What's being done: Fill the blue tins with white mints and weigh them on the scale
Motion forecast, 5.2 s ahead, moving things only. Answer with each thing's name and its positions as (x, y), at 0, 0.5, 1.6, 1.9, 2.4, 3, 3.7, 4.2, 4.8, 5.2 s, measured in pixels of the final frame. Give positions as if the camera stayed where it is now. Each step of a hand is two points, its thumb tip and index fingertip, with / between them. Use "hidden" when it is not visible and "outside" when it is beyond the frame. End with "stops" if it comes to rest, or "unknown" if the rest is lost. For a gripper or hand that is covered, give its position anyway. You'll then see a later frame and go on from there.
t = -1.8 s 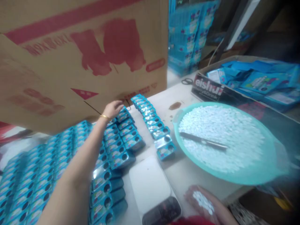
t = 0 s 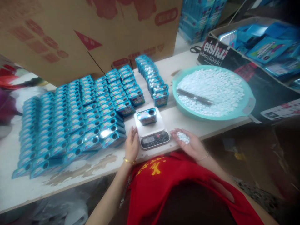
handful of white mints: (183, 137) (183, 136) (170, 124) (187, 117) hidden hidden hidden hidden hidden hidden
left hand: (137, 133)/(133, 126) (144, 130)/(139, 120) (148, 121)/(149, 112) (150, 119)/(146, 110) (141, 121)/(136, 111) (136, 126)/(135, 120) (137, 128)/(137, 125) (138, 128)/(138, 125) (141, 132)/(141, 129) (143, 133)/(144, 131)
right hand: (181, 131)/(178, 129) (181, 129)/(177, 126) (169, 117)/(167, 114) (187, 111)/(183, 107) (213, 90)/(209, 90) (184, 98)/(183, 97) (189, 96)/(188, 93) (186, 105)/(185, 105) (166, 106)/(164, 107) (162, 110)/(159, 110)

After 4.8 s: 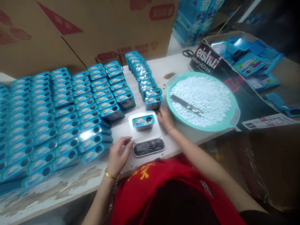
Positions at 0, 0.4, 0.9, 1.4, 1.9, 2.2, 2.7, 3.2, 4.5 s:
left hand: (132, 144)/(132, 140) (134, 145)/(135, 142) (131, 146)/(132, 143) (130, 146)/(131, 142) (147, 131)/(141, 113) (143, 130)/(138, 115) (146, 131)/(140, 118) (132, 124)/(131, 117) (139, 128)/(133, 119)
right hand: (159, 113)/(157, 114) (156, 122)/(153, 122) (183, 112)/(180, 109) (188, 118)/(188, 117) (191, 117)/(189, 117) (188, 115)/(189, 114) (189, 112)/(189, 113) (190, 111)/(190, 112) (161, 125)/(159, 121)

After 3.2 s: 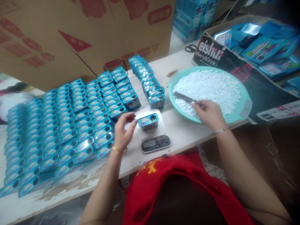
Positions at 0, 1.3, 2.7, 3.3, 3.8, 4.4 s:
blue mint tin: (148, 121) (142, 120) hidden (120, 121) stops
blue mint tin: (157, 101) (157, 101) (159, 101) (162, 133) stops
left hand: (136, 121)/(135, 115) (143, 124)/(137, 116) (158, 106)/(155, 108) (134, 138)/(135, 132) (139, 145)/(145, 144) (157, 132)/(148, 118)
right hand: (193, 105)/(194, 107) (163, 120)/(161, 117) (190, 109)/(193, 102) (180, 129)/(174, 123) (171, 133)/(166, 135) (181, 133)/(174, 128)

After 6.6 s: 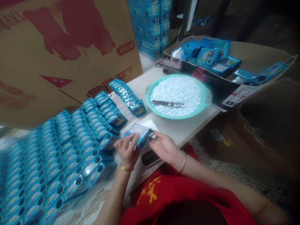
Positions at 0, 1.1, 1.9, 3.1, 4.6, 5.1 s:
few white mints: (153, 136) hidden (165, 143) (163, 137) hidden hidden
left hand: (135, 143)/(139, 135) (182, 155)/(183, 156) (162, 143)/(166, 142) (158, 137)/(162, 135) (151, 136)/(137, 118) (148, 137)/(141, 124)
right hand: (152, 131)/(150, 127) (178, 147)/(172, 142) (164, 136)/(158, 132) (163, 131)/(157, 127) (161, 135)/(158, 133) (153, 126)/(149, 118)

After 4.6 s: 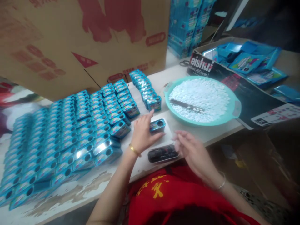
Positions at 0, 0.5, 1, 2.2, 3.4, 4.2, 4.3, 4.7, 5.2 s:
blue mint tin: (157, 126) (156, 125) (120, 132) (123, 132) stops
blue mint tin: (154, 104) (154, 104) (154, 104) (158, 125) (162, 122) (157, 122) (155, 121) (159, 121) (161, 123)
small bunch of white mints: hidden hidden hidden hidden hidden hidden (172, 129) (180, 132) (191, 141)
left hand: (165, 133)/(156, 111) (162, 134)/(157, 118) (124, 137)/(121, 129) (163, 126)/(161, 119) (158, 133)/(150, 116) (155, 128)/(166, 126) (154, 129)/(165, 125) (159, 127)/(154, 119) (155, 125)/(149, 115)
right hand: (179, 135)/(175, 132) (174, 123)/(170, 114) (178, 128)/(174, 124) (187, 115)/(189, 111) (189, 108)/(187, 103) (171, 123)/(172, 121) (170, 122)/(171, 120) (180, 127)/(179, 124) (190, 137)/(188, 133)

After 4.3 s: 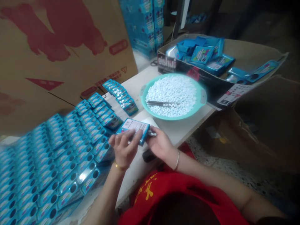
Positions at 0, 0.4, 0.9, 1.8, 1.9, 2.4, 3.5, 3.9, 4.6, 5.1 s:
blue mint tin: (134, 131) (140, 129) (142, 130) (142, 130) (142, 130) (142, 130) (116, 126) stops
blue mint tin: (130, 108) (130, 108) (130, 108) (130, 108) (130, 108) (130, 108) (130, 108) (129, 107) (146, 127) (145, 129)
small bunch of white mints: (152, 133) (161, 133) (173, 139) (173, 142) (172, 142) (163, 146) (168, 143) (167, 144) (174, 146) (177, 147)
left hand: (135, 138)/(143, 132) (141, 135)/(135, 127) (136, 134)/(128, 126) (125, 136)/(125, 132) (129, 136)/(127, 131) (158, 148)/(160, 145) (119, 125)/(116, 120) (132, 106)/(132, 105) (150, 130)/(148, 123) (123, 138)/(122, 136)
right hand: (150, 127)/(149, 125) (160, 128)/(159, 126) (171, 135)/(169, 132) (172, 138)/(168, 135) (171, 138)/(167, 135) (161, 139)/(155, 135) (165, 137)/(162, 134) (165, 138)/(162, 135) (172, 140)/(168, 137) (176, 141)/(171, 139)

